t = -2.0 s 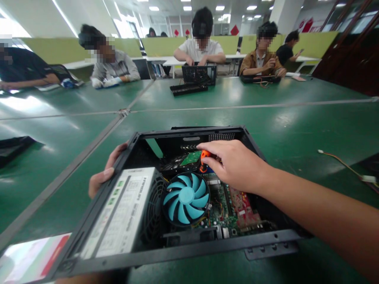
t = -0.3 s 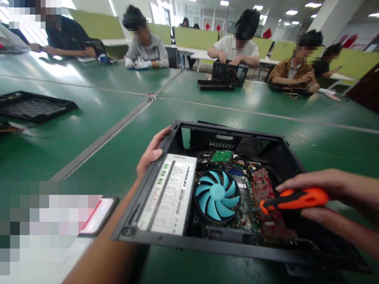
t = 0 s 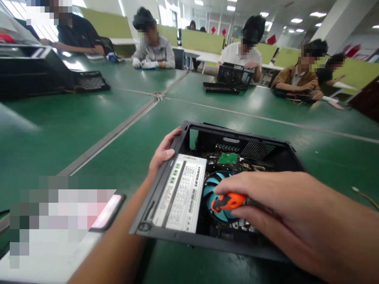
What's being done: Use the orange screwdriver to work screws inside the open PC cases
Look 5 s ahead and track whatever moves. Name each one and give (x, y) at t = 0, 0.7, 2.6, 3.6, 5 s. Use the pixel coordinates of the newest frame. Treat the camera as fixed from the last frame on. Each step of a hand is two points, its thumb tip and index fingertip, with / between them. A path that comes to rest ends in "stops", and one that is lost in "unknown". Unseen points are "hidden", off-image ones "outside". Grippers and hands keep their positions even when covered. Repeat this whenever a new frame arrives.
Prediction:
orange and black screwdriver: (226, 203) (213, 217) outside (136, 140) (247, 194)
open black PC case with teal fan: (222, 191) (227, 200) outside outside outside
left hand: (173, 150)/(182, 130) (174, 151)/(182, 131) (253, 209)/(250, 193) (121, 122)/(121, 128) (235, 197)/(243, 187)
right hand: (236, 209)/(216, 200) (214, 236)/(208, 230) (332, 281)/(318, 231) (126, 151)/(145, 119) (237, 201)/(239, 174)

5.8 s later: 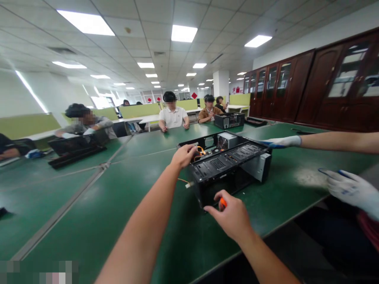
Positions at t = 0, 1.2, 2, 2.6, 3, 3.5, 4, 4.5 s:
orange and black screwdriver: (223, 204) (289, 254) (261, 188) (247, 156) (254, 145) (223, 140) (197, 160) (198, 173)
open black PC case with black fan and yellow cables: (228, 167) (247, 195) (217, 199) (208, 198) (208, 196) (209, 196) (207, 196) (198, 195)
left hand: (196, 148)/(197, 150) (190, 170)/(189, 184) (263, 239)/(243, 195) (184, 210)/(190, 195) (185, 209)/(193, 192) (185, 211)/(191, 192) (179, 205)/(186, 175) (115, 207)/(136, 201)
right hand: (204, 207)/(213, 201) (273, 233)/(288, 217) (246, 155)/(246, 162) (241, 152)/(240, 156) (249, 135)/(245, 134) (215, 128)/(211, 124) (190, 163)/(189, 160) (195, 173)/(194, 174)

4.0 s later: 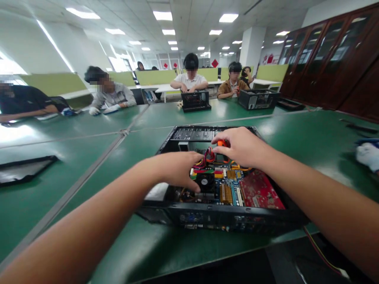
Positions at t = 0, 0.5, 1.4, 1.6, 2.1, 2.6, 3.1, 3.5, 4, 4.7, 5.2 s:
orange and black screwdriver: (221, 145) (219, 160) (220, 161) (217, 168) (216, 172) (207, 159) (187, 173) (187, 172) (191, 161) (190, 164) (259, 114)
open black PC case with black fan and yellow cables: (220, 180) (208, 177) (206, 177) (207, 177) (207, 176) (201, 178) (197, 179) (199, 179) (198, 180) (198, 180) (204, 195)
left hand: (197, 193)/(204, 159) (130, 183)/(151, 179) (130, 184)/(149, 180) (130, 183)/(149, 180) (130, 183)/(149, 180) (130, 185)/(148, 180) (131, 186)/(149, 181) (130, 186)/(149, 181) (130, 185)/(149, 181) (129, 186)/(148, 181) (157, 174)/(159, 174)
right hand: (213, 148)/(212, 144) (215, 159)/(213, 159) (215, 160)/(218, 162) (213, 170)/(216, 171) (210, 177)/(219, 176) (203, 162)/(204, 161) (185, 174)/(187, 175) (180, 176)/(189, 174) (189, 162)/(187, 161) (184, 167)/(189, 165) (244, 114)/(225, 92)

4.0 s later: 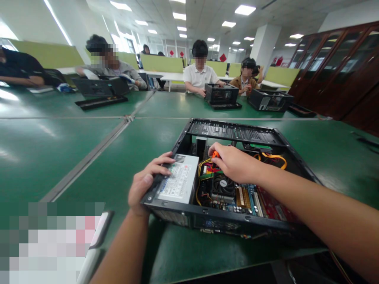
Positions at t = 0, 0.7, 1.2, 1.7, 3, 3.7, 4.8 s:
orange and black screwdriver: (215, 158) (212, 161) outside (319, 241) hidden (220, 163) (229, 165)
open black PC case with black fan and yellow cables: (232, 181) (233, 182) (292, 210) (289, 207) outside hidden hidden
left hand: (151, 179)/(170, 176) (151, 179)/(170, 176) (188, 169)/(184, 169) (225, 205)/(232, 173) (94, 131)/(84, 142) (203, 159)/(204, 153) (219, 175)/(222, 173)
right hand: (213, 159)/(209, 157) (205, 163)/(209, 162) (359, 107)/(353, 70) (298, 239)/(290, 218) (113, 178)/(131, 141) (215, 167)/(217, 150) (227, 166)/(227, 159)

